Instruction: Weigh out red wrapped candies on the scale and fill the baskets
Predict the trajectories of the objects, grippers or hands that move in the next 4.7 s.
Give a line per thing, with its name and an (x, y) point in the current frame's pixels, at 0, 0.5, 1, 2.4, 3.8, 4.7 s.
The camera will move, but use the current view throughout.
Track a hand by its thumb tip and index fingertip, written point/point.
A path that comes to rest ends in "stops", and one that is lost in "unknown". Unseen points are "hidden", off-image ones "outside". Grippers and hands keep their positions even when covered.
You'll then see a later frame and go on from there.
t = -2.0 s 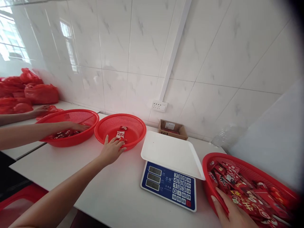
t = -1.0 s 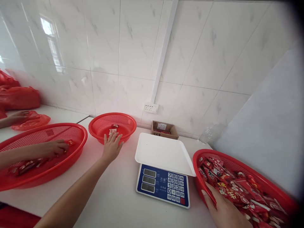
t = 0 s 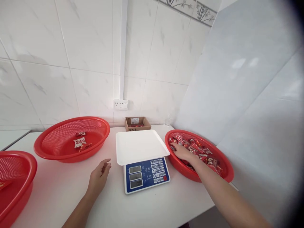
red candy packet with black lettering: (173, 148) (152, 144) (141, 149) stops
red candy packet with yellow print: hidden hidden (194, 148) (177, 143) hidden (149, 143)
right hand: (173, 150)/(169, 144) (161, 137)/(160, 131) (195, 148)/(197, 146) (179, 134)/(176, 134) (139, 143)/(139, 135) (182, 146)/(184, 149)

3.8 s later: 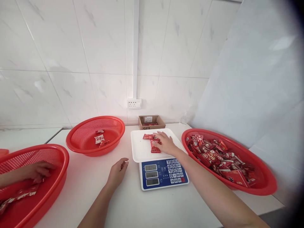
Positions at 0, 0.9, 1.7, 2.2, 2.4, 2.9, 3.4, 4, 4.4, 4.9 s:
red plastic basket: (96, 135) (96, 135) (96, 135) (96, 135) (96, 135) (96, 135) (96, 135) (98, 136) (104, 141) (100, 155)
small red wrapped candy: hidden hidden (197, 144) (178, 137) (161, 138) (159, 138) stops
left hand: (127, 162)/(129, 161) (128, 162)/(129, 161) (128, 163)/(129, 162) (128, 163)/(130, 162) (128, 163)/(129, 162) (128, 163)/(130, 163) (126, 162)/(129, 162) (118, 145)/(115, 140) (109, 158)/(109, 155) (78, 161)/(72, 153)
right hand: (153, 141)/(153, 133) (202, 147)/(204, 149) (195, 146)/(194, 144) (178, 137)/(176, 135) (160, 137)/(158, 135) (146, 145)/(147, 143) (187, 151)/(186, 145) (200, 163)/(197, 161) stops

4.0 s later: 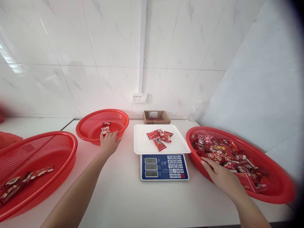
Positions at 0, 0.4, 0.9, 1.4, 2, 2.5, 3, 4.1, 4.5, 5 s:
red plastic basket: (103, 127) (107, 132) (104, 144) (101, 152) (43, 196) (43, 196) (43, 196) (100, 148) (100, 149) (96, 151)
red plastic basket: (33, 171) (33, 171) (33, 171) (33, 171) (58, 137) (86, 129) (76, 129) (34, 146) stops
left hand: (120, 137)/(118, 132) (111, 147)/(112, 145) (84, 148)/(80, 141) (74, 151)/(69, 141) (58, 154)/(74, 139) (60, 151)/(79, 141) (69, 148)/(69, 143) (117, 162)/(123, 156) (105, 153)/(106, 150) (155, 138)/(150, 135)

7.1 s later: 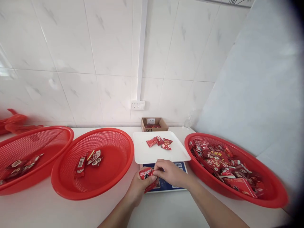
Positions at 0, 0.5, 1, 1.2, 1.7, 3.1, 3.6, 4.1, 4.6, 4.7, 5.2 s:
red candy packet with black lettering: (150, 182) (149, 180) (148, 179) (149, 179) (149, 181) (153, 185) (150, 181) (156, 183) (157, 180) (157, 179) (156, 176)
flat red candy packet: (152, 142) (152, 142) (151, 144) (158, 153) (153, 149) stops
small red wrapped candy: (146, 173) (144, 172) (143, 172) (143, 172) (144, 173) (148, 178) (165, 155) stops
left hand: (156, 176)/(154, 173) (153, 173)/(153, 172) (153, 173)/(152, 171) (153, 174)/(152, 171) (154, 174)/(153, 172) (158, 181)/(155, 176) (155, 180)/(151, 171) (161, 186)/(162, 181) (161, 181)/(161, 185) (160, 181)/(160, 184) (157, 178)/(159, 181)
right hand: (154, 170)/(156, 174) (168, 147)/(167, 147) (150, 148)/(151, 150) (157, 148)/(159, 151) (159, 150)/(160, 141) (156, 175)/(159, 182) (167, 154)/(167, 158) (154, 177)/(154, 178) (156, 170)/(160, 176) (158, 166)/(161, 173) (168, 156)/(164, 154)

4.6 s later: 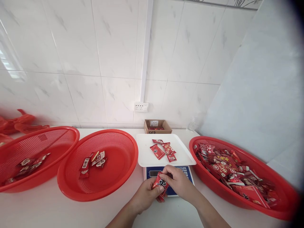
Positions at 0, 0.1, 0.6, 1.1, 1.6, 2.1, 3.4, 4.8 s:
red candy packet with black lettering: (161, 184) (161, 183) (160, 179) (160, 178) (162, 181) (161, 184) (164, 193) (222, 173)
small red wrapped candy: (171, 158) (171, 158) (171, 157) (168, 160) (167, 152) hidden hidden hidden
left hand: (165, 185)/(165, 189) (164, 185)/(164, 188) (161, 182)/(163, 184) (162, 182)/(163, 184) (163, 183)/(164, 185) (165, 188)/(165, 191) (168, 192)/(167, 203) (113, 171)/(114, 156)
right hand: (160, 173)/(164, 180) (162, 169)/(166, 176) (172, 159)/(168, 157) (168, 146)/(169, 148) (166, 153)/(165, 153) (160, 179)/(167, 186) (166, 185)/(170, 199) (224, 170)/(221, 174)

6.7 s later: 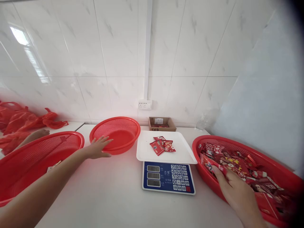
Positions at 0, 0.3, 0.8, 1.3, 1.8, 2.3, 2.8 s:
red plastic basket: (115, 135) (114, 136) (110, 139) stops
red candy packet with black lettering: (211, 166) (170, 153) (168, 154) (169, 155) (154, 143) (139, 140) (125, 137)
flat red candy packet: (157, 148) (157, 148) (157, 148) (156, 144) (144, 145) (132, 146) (120, 147)
left hand: (110, 155)/(112, 140) (125, 151)/(122, 149) (126, 154)/(127, 142) (175, 160)/(168, 147) (154, 146)/(156, 141) (133, 137)/(130, 130) (178, 153)/(173, 139)
right hand: (212, 167)/(212, 172) (175, 150)/(177, 159) (207, 162)/(209, 156) (205, 166)/(204, 160) stops

